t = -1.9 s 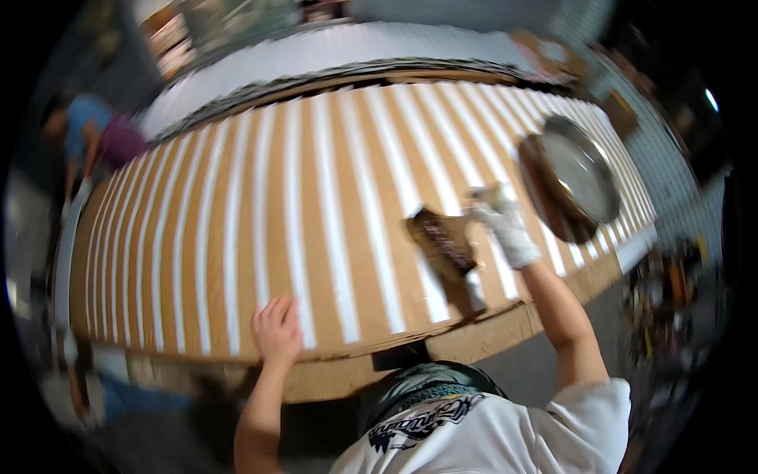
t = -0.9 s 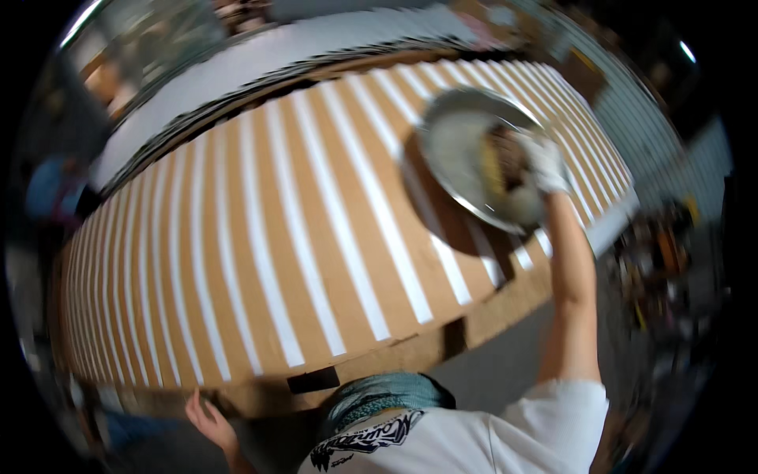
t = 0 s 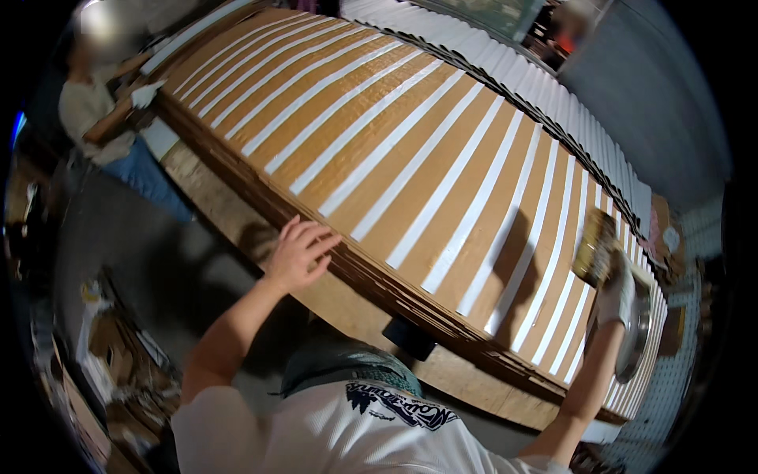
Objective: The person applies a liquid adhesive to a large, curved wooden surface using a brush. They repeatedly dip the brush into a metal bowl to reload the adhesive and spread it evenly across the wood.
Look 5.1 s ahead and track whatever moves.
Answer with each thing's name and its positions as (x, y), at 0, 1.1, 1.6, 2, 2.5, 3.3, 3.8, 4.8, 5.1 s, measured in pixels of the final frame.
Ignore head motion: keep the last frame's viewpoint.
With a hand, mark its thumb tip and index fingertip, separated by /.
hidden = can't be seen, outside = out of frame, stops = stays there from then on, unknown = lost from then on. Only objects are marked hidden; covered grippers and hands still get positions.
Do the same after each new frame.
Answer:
wide wooden-handled brush: (600, 249) (460, 79) (426, 106) (360, 204) (349, 208) (430, 166) (422, 217) (497, 96) (488, 114)
left hand: (327, 258)/(338, 238) (303, 261)/(317, 253) (304, 255)/(318, 246) (305, 242)/(328, 229) (305, 247)/(327, 228) (303, 241)/(329, 225) (309, 248)/(335, 232) (318, 292)/(333, 283) (322, 275)/(339, 270)
right hand: (622, 254)/(616, 248) (464, 87)/(475, 82) (437, 115)/(430, 100) (389, 209)/(377, 191) (365, 212)/(358, 193) (448, 179)/(440, 161) (427, 227)/(423, 209) (503, 104)/(512, 98) (493, 119)/(493, 112)

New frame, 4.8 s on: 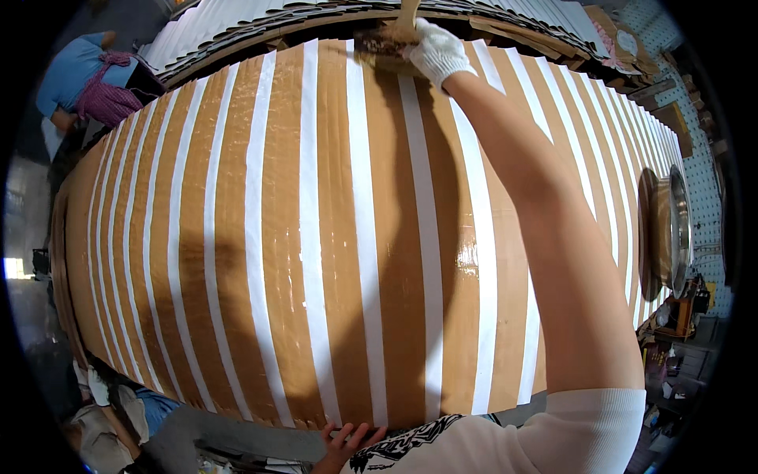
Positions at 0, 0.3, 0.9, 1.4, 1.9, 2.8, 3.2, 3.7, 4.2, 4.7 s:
wide wooden-handled brush: (390, 41) (405, 99) (454, 419) (469, 412) (441, 390) (403, 29) (352, 19) (330, 5) (297, 14) (353, 33)
left hand: (376, 431)/(382, 427) (369, 427)/(380, 423) (361, 416)/(380, 410) (365, 426)/(387, 415) (332, 426)/(346, 413) (330, 429)/(344, 421) (337, 429)/(349, 422) (346, 428)/(357, 419) (356, 434)/(363, 422) (358, 433)/(361, 423)
right hand: (407, 49)/(414, 30) (419, 103)/(410, 88) (468, 414)/(459, 402) (469, 412)/(465, 401) (447, 402)/(449, 382) (420, 42)/(428, 27) (378, 32)/(374, 17) (345, 18)/(346, 4) (308, 32)/(309, 15) (360, 34)/(353, 22)

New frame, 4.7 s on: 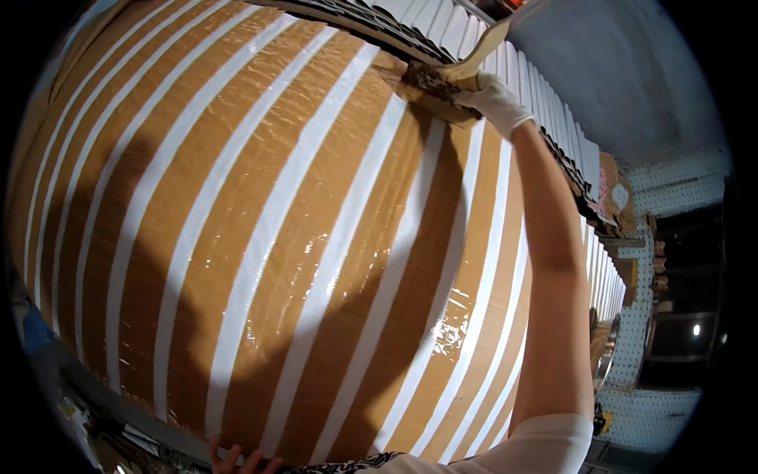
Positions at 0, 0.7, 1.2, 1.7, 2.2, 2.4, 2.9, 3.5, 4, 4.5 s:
wide wooden-handled brush: (444, 82) (494, 74) (395, 78) (512, 143) (375, 130) (475, 202) (411, 176) (410, 260) (474, 325) (326, 320)
left hand: (269, 462)/(277, 455) (268, 463)/(275, 453) (247, 442)/(261, 436) (266, 448)/(276, 444) (260, 443)/(268, 440) (257, 443)/(264, 438) (268, 439)/(275, 440) (259, 440)/(271, 437) (259, 453)/(271, 446) (185, 419)/(175, 404)
right hand: (451, 88)/(450, 72) (481, 70)/(483, 68) (396, 74)/(411, 76) (509, 130)/(516, 134) (368, 137)/(404, 120) (476, 202)/(495, 196) (395, 187)/(417, 179) (400, 266)/(435, 242) (470, 332)/(496, 303) (312, 333)/(353, 299)

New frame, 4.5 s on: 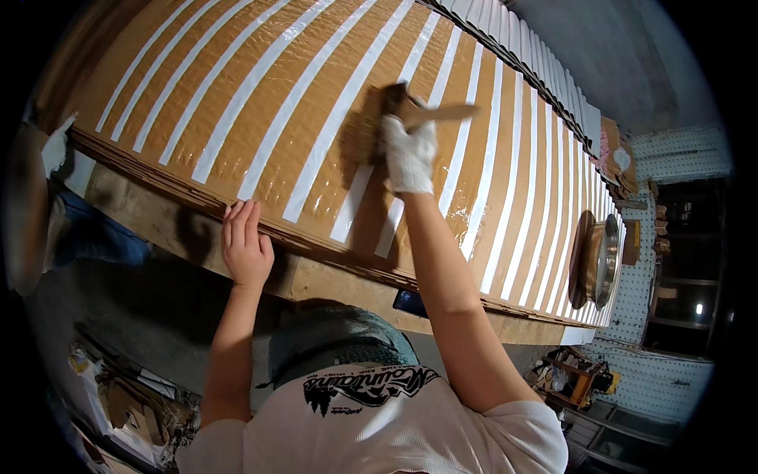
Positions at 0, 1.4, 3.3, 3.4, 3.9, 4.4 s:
wide wooden-handled brush: (400, 117) (473, 207) (478, 240) (504, 252) (424, 247) (472, 299)
left hand: (256, 232)/(255, 204) (245, 232)/(248, 204) (226, 211)/(233, 188) (229, 210)/(233, 187) (229, 214)/(233, 191) (256, 252)/(253, 227)
right hand: (393, 121)/(416, 107) (462, 197)/(488, 190) (469, 239)/(492, 228) (498, 246)/(520, 246) (432, 261)/(432, 237) (480, 300)/(478, 294)

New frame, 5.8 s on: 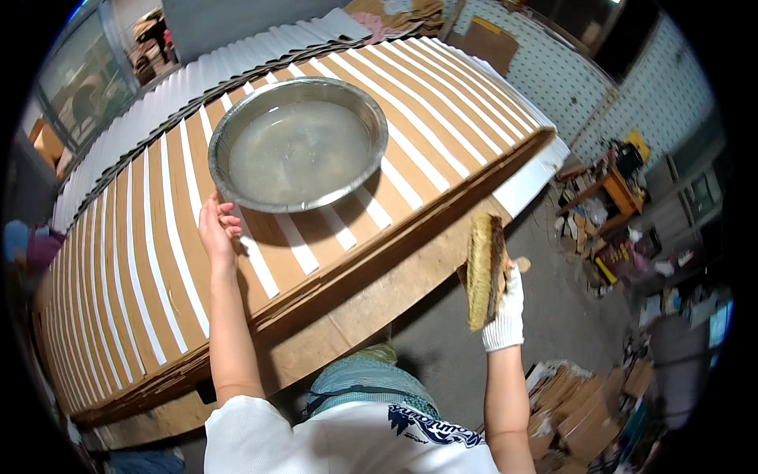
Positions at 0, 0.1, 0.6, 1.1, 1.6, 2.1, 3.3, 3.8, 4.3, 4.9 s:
wide wooden-handled brush: (490, 269) (477, 223) (361, 114) (382, 97) (474, 72) (497, 87) (478, 76) (290, 78) (150, 238) (106, 276)
metal bowl of adhesive: (298, 147) (298, 147) (293, 153) (322, 133) (436, 90) (458, 90) stops
left hand: (208, 199)/(217, 192) (201, 189)/(210, 184) (181, 175)/(198, 178) (186, 157)/(207, 166) (320, 95)/(337, 102) (382, 77)/(393, 90) (408, 466)/(405, 461) outside (246, 468)/(224, 460) (167, 394)/(155, 374)
right hand: (512, 260)/(493, 248) (497, 211)/(475, 202) (381, 102)/(364, 103) (400, 89)/(386, 91) (491, 69)/(480, 68) (510, 80)/(499, 82) (468, 61)/(463, 64) (286, 66)/(280, 70) (139, 221)/(148, 218) (108, 273)/(106, 262)

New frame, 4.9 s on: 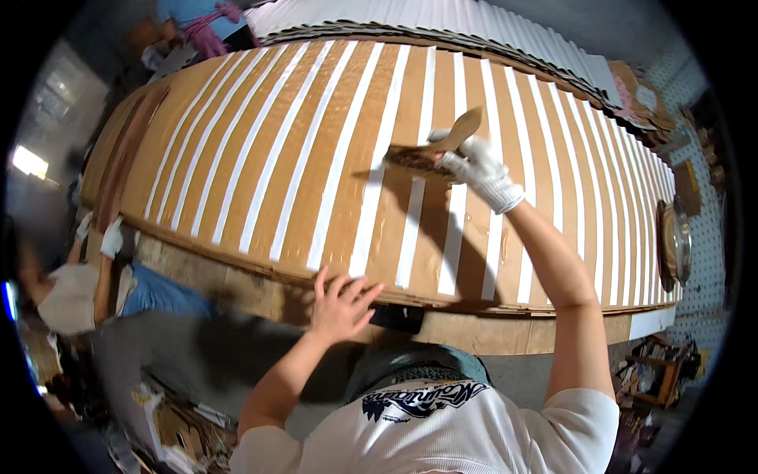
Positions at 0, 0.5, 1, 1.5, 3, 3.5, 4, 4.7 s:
wide wooden-handled brush: (426, 154) (418, 93) (414, 48) (388, 235) (456, 239) (456, 113) (445, 64) (464, 291)
left hand: (371, 312)/(381, 287) (365, 321)/(375, 309) (366, 337)/(373, 319) (360, 303)/(376, 295) (376, 313)/(401, 289) (389, 312)/(398, 303) (386, 333)/(396, 317) (378, 306)/(402, 289)
right hand: (441, 158)/(437, 141) (427, 100)/(435, 90) (422, 56)/(428, 46) (403, 235)/(386, 220) (470, 237)/(464, 227) (467, 120)/(475, 108) (461, 55)/(458, 53) (482, 284)/(469, 271)

